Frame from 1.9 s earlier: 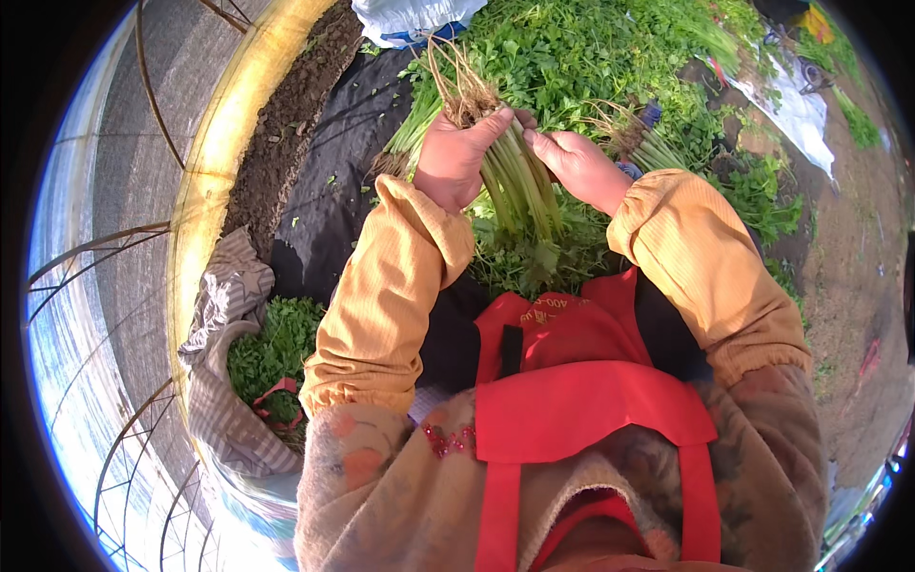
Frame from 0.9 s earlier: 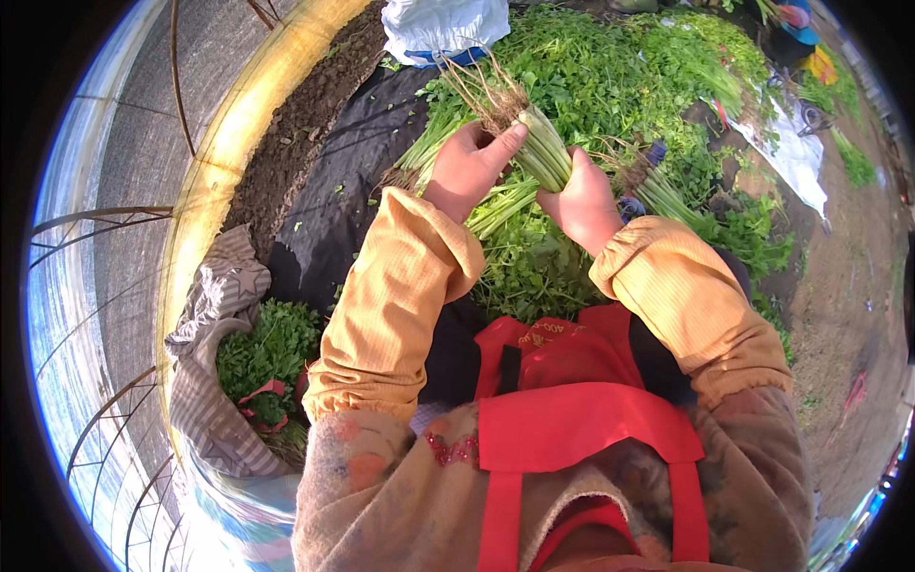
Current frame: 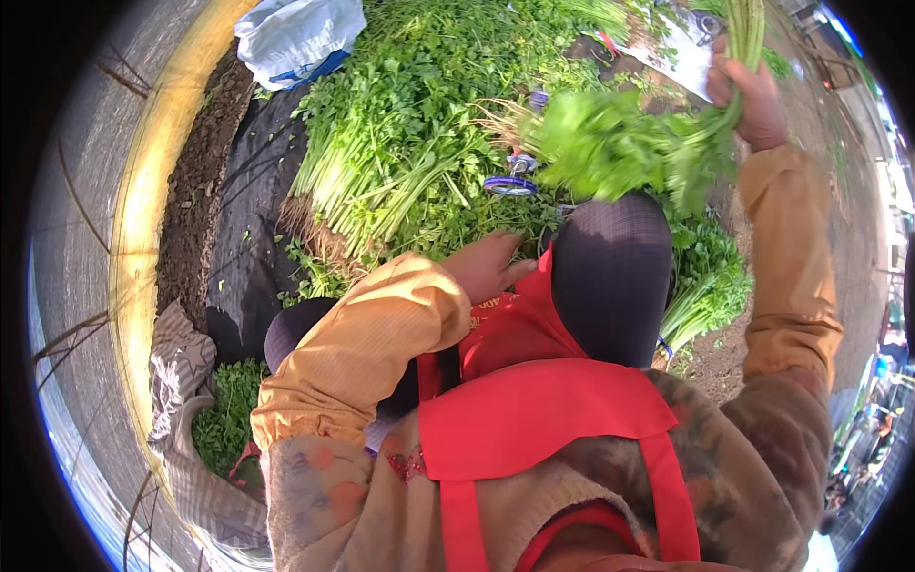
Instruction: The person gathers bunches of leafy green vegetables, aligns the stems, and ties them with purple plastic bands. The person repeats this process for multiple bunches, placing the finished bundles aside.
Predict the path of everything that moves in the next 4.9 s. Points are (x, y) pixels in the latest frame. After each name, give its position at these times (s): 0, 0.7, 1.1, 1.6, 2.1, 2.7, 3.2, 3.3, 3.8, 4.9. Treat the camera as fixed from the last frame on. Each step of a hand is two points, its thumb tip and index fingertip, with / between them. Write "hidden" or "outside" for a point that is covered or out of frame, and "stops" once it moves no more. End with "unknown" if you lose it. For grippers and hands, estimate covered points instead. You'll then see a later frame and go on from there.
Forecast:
celery bunch with roots: (722, 107) (562, 151) (565, 153) (560, 155) (554, 155) (550, 149) (545, 148) (555, 139) (582, 172) (634, 186)
left hand: (533, 264)/(522, 232) (513, 148)/(513, 130) (536, 154)/(543, 122) (536, 165)/(541, 128) (522, 160)/(533, 127) (510, 144)/(505, 132) (434, 153)/(424, 136) (444, 161)/(431, 151) (578, 113)/(554, 90) (558, 107)/(556, 111)
right hand: (707, 60)/(696, 45) (567, 157)/(571, 145) (567, 172)/(570, 140) (542, 170)/(550, 145) (539, 164)/(544, 145) (537, 159)/(540, 138) (531, 161)/(535, 142) (540, 151)/(540, 137) (556, 191)/(552, 150) (617, 173)/(600, 146)

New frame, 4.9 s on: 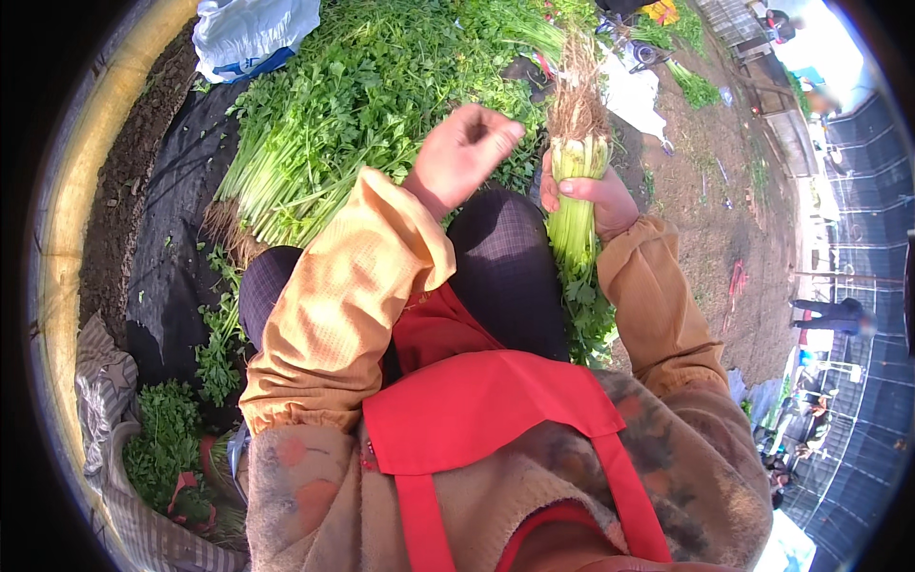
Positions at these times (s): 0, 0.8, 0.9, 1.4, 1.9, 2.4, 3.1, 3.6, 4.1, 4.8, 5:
celery bunch with roots: (576, 200) (530, 201) (530, 203) (525, 210) (598, 214) (577, 220) (584, 217) (579, 217) stops
purple tape roll: (442, 201) (442, 201) (442, 201) (442, 201) (442, 201) (438, 200) (458, 195) (507, 195) (521, 254) (576, 276) (657, 437)
left hand: (518, 124)/(509, 128) (530, 153)/(531, 140) (538, 155)/(535, 146) (528, 149)/(521, 154) (378, 64)/(389, 72) (412, 202)/(413, 186) (425, 187)/(433, 182) (495, 222)/(489, 207) (515, 261)/(525, 202) (556, 335)/(558, 315) (655, 504)/(661, 484)
right hand: (563, 188)/(546, 163) (498, 219)/(484, 171) (496, 215)/(487, 171) (491, 224)/(494, 191) (563, 209)/(562, 179) (552, 216)/(571, 192) (557, 218)/(566, 185) stops

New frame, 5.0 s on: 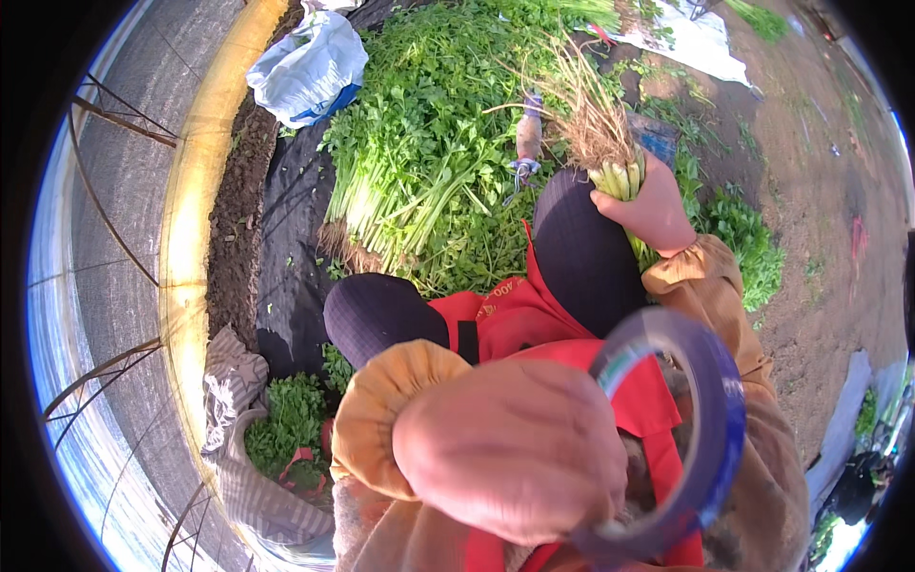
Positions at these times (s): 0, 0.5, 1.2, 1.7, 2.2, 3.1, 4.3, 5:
celery bunch with roots: (622, 189) (622, 190) (623, 186) (608, 191) (608, 189) (589, 182) (591, 223) (570, 196)
purple tape roll: (661, 436) (692, 437) (625, 294) (567, 198) (549, 186) (530, 256) (530, 276) (513, 286)
left hand: (583, 514)/(600, 493) (587, 551)/(600, 507) (617, 375)/(633, 358) (568, 199)/(567, 194) (557, 198)/(559, 180) (553, 291)/(567, 287) (529, 241)/(530, 214) (524, 285)/(529, 291)
right hand: (597, 192)/(603, 152) (593, 191)/(602, 155) (591, 191)/(599, 155) (571, 207)/(574, 150) (571, 200)/(578, 153) (554, 190)/(565, 163) (535, 225)/(554, 197) (529, 216)/(551, 181)

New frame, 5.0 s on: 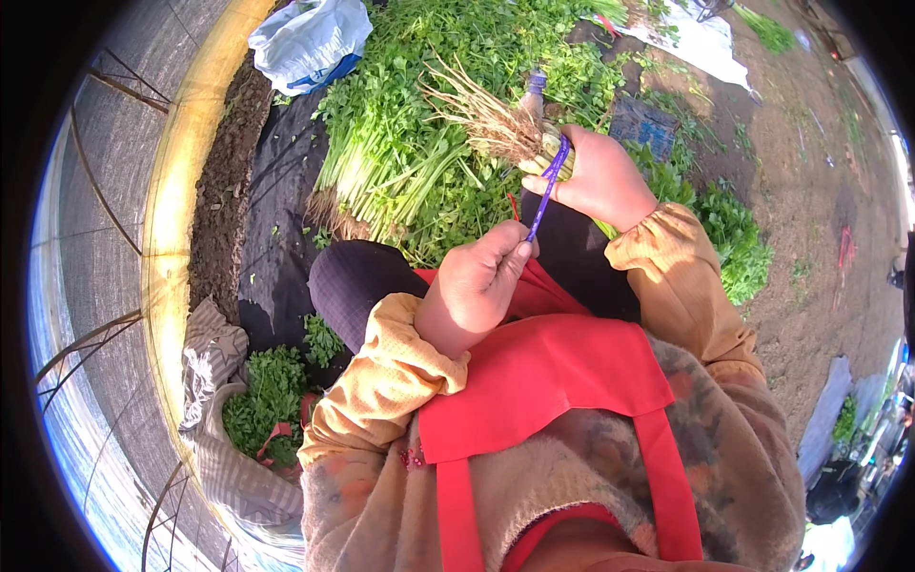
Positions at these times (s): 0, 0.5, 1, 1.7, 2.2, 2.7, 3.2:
celery bunch with roots: (572, 166) (568, 191) (557, 184) (563, 174) (571, 174) (594, 196) (555, 167)
purple tape roll: (512, 250) (526, 150) (511, 295) (540, 280) (548, 242) (557, 194) (509, 213)
left hand: (524, 247)/(529, 255) (506, 152)/(526, 138) (535, 226)/(524, 217) (557, 269)/(566, 278) (517, 188)/(520, 196) (529, 158)/(556, 120) (520, 207)/(523, 211)
right hand: (531, 182)/(553, 151) (531, 212)/(549, 171) (529, 197)/(550, 172) (529, 180)/(552, 154) (539, 202)/(543, 157) (525, 195)/(541, 174) (531, 182)/(559, 152)

